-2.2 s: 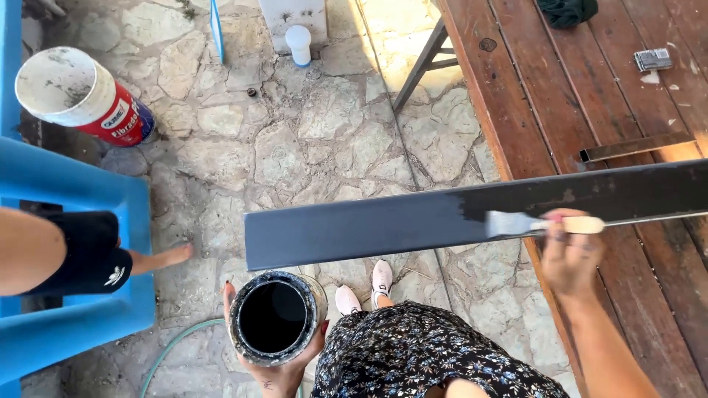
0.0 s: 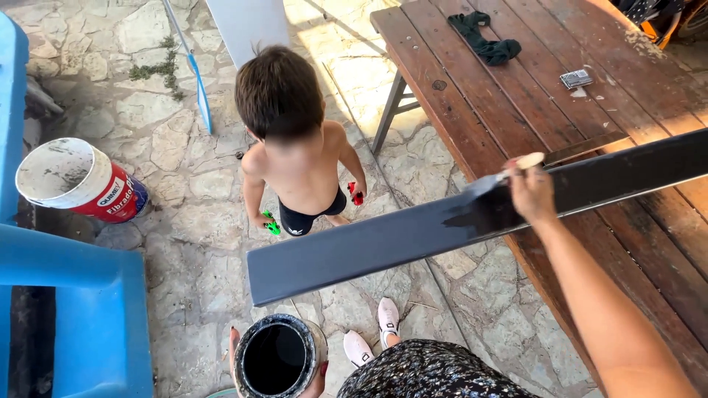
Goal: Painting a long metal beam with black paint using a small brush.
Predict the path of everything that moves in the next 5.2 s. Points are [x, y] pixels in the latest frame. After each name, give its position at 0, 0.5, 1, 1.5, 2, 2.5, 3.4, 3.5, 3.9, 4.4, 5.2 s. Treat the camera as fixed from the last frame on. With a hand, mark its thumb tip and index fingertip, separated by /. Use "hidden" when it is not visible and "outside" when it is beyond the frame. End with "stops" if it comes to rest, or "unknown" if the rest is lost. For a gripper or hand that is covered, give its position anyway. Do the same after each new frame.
small open can of black paint: hidden hidden [317, 347] [523, 274] [584, 284] [572, 309] [501, 342] [497, 326] [446, 319] [390, 307] [366, 313]
small paintbrush with wooden handle: [501, 176] [532, 185] [563, 173] [636, 241] [656, 266] [641, 274] [544, 281] [549, 245] [512, 201] [511, 190] [482, 203]
right hand: [509, 166]/[506, 172] [531, 176]/[526, 179] [580, 160]/[570, 165] [658, 226]/[641, 230] [667, 268]/[643, 267] [655, 258]/[634, 262] [560, 261]/[555, 260] [565, 232]/[559, 234] [526, 189]/[518, 193] [520, 180]/[511, 185] [499, 189]/[490, 191]

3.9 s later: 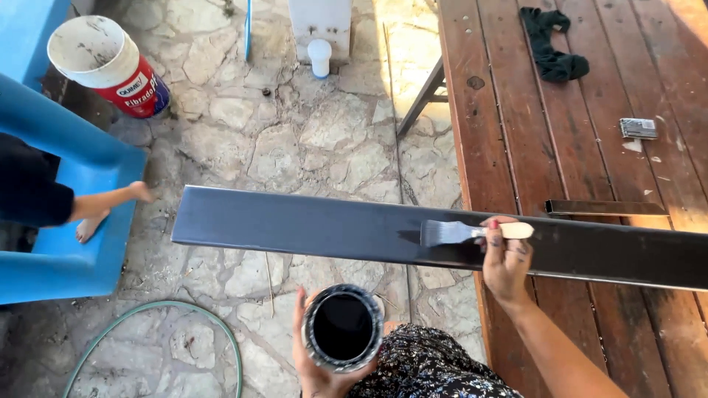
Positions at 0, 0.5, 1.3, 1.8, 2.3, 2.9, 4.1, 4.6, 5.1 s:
small open can of black paint: [343, 327] [286, 294] [252, 290] [227, 296] [229, 296] [236, 306] [273, 314] [319, 306] [362, 301]
small paintbrush with wooden handle: [476, 232] [478, 220] [443, 222] [471, 219] [483, 208] [484, 199] [504, 243] [461, 242] [594, 266]
left hand: [374, 352]/[299, 295] [320, 316]/[243, 258] [293, 315]/[211, 254] [274, 314]/[186, 264] [273, 318]/[190, 267] [283, 324]/[193, 271] [317, 336]/[232, 282] [354, 332]/[284, 272] [389, 323]/[320, 264]
right hand: [495, 225]/[486, 226] [492, 213]/[482, 215] [465, 214]/[457, 213] [481, 210]/[475, 211] [494, 200]/[487, 200] [498, 190]/[494, 190] [511, 237]/[503, 236] [479, 239]/[467, 239] [622, 261]/[610, 265]

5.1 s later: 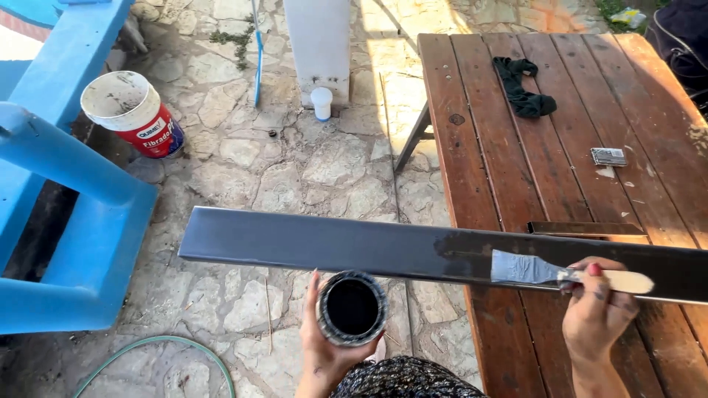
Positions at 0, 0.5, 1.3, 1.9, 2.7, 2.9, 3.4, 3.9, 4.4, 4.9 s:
small open can of black paint: [352, 308] [382, 289] [368, 287] [382, 294] [334, 287] [332, 290] [353, 298] [360, 295] [360, 300] [331, 306]
small paintbrush with wooden handle: [566, 274] [424, 285] [412, 292] [484, 304] [505, 245] [521, 241] [508, 236] [482, 236] [522, 246] [503, 249]
left hand: [377, 331]/[312, 274] [399, 318]/[348, 247] [377, 325]/[338, 244] [392, 329]/[355, 245] [370, 314]/[301, 259] [370, 313]/[299, 257] [388, 323]/[317, 266] [393, 321]/[321, 263] [392, 328]/[320, 266] [368, 330]/[293, 276]
right hand: [590, 268]/[580, 273] [433, 280]/[426, 281] [430, 282]/[419, 285] [511, 302]/[505, 301] [530, 238]/[520, 241] [536, 234]/[525, 235] [522, 227]/[513, 230] [501, 228]/[492, 230] [531, 238]/[520, 242] [518, 243]/[508, 245]

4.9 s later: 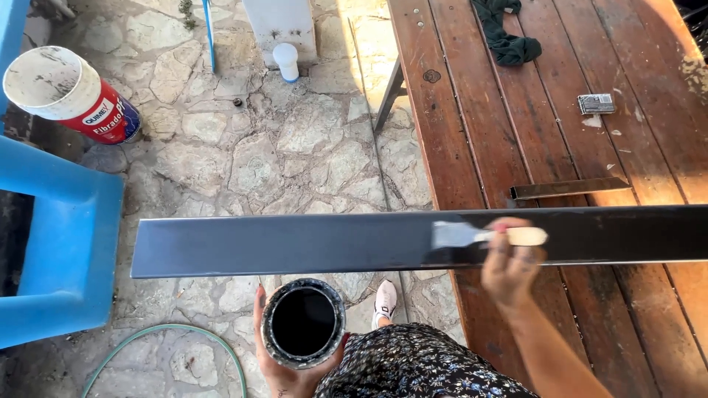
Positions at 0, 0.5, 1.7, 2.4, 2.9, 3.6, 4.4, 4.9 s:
small open can of black paint: [303, 322] [256, 338] [239, 350] [238, 359] [243, 347] [243, 350] [283, 321] [288, 313]
small paintbrush with wooden handle: [486, 235] [466, 249] [513, 274] [474, 272] [470, 288] [507, 268] [481, 218] [492, 192]
left hand: [346, 340]/[258, 296] [305, 345]/[213, 314] [288, 361]/[202, 325] [286, 368]/[204, 327] [279, 368]/[201, 309] [288, 367]/[197, 315] [324, 346]/[248, 281] unknown
right hand: [501, 229]/[491, 230] [487, 242]/[480, 242] [518, 266]/[510, 266] [481, 269]/[478, 268] [477, 288]/[471, 284] [523, 269]/[517, 267] [508, 213]/[496, 213] [506, 179]/[498, 186]

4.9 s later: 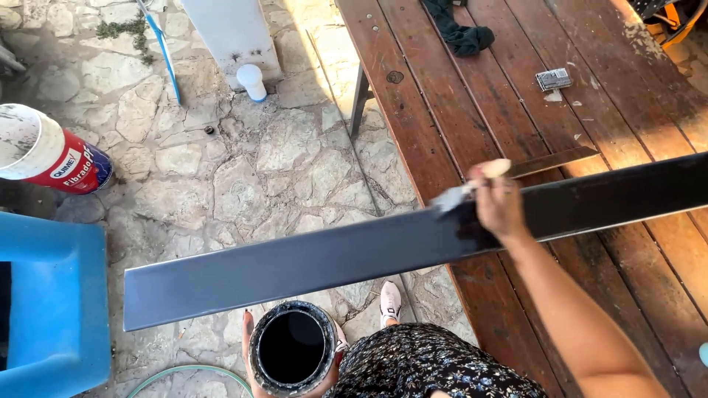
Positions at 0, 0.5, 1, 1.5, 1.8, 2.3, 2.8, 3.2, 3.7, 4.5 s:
small open can of black paint: [291, 344] [295, 335] [307, 335] [308, 339] [309, 348] [331, 340] [333, 326] [351, 318] [367, 327] [349, 353]
small paintbrush with wooden handle: [471, 186] [539, 189] [487, 214] [415, 229] [555, 207] [568, 217] [546, 219] [581, 234] [484, 334] [426, 337]
right hand: [482, 172]/[475, 179] [546, 180]/[536, 180] [508, 200]/[499, 202] [433, 217]/[424, 219] [565, 197]/[555, 199] [577, 206]/[564, 208] [561, 213]/[549, 213] [597, 224]/[587, 225] [516, 336]/[495, 323] [450, 324]/[439, 327]

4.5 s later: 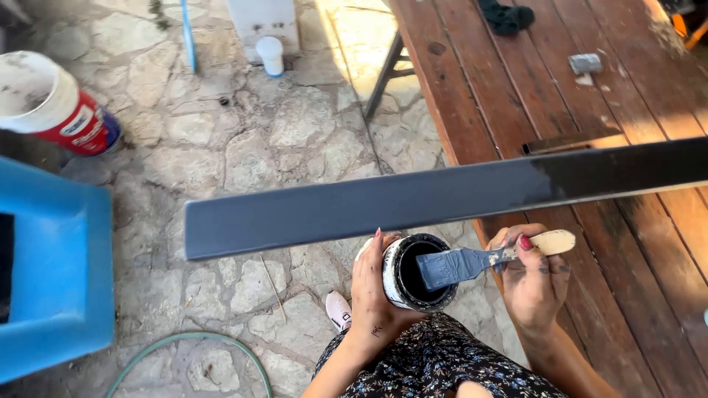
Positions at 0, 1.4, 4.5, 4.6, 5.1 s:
small paintbrush with wooden handle: [498, 256] [583, 160] [623, 156] [583, 166] [590, 176]
right hand: [524, 243]/[511, 247] [605, 149]/[593, 154] [647, 142]/[634, 146] [605, 151]/[592, 159] [608, 166]/[597, 173]

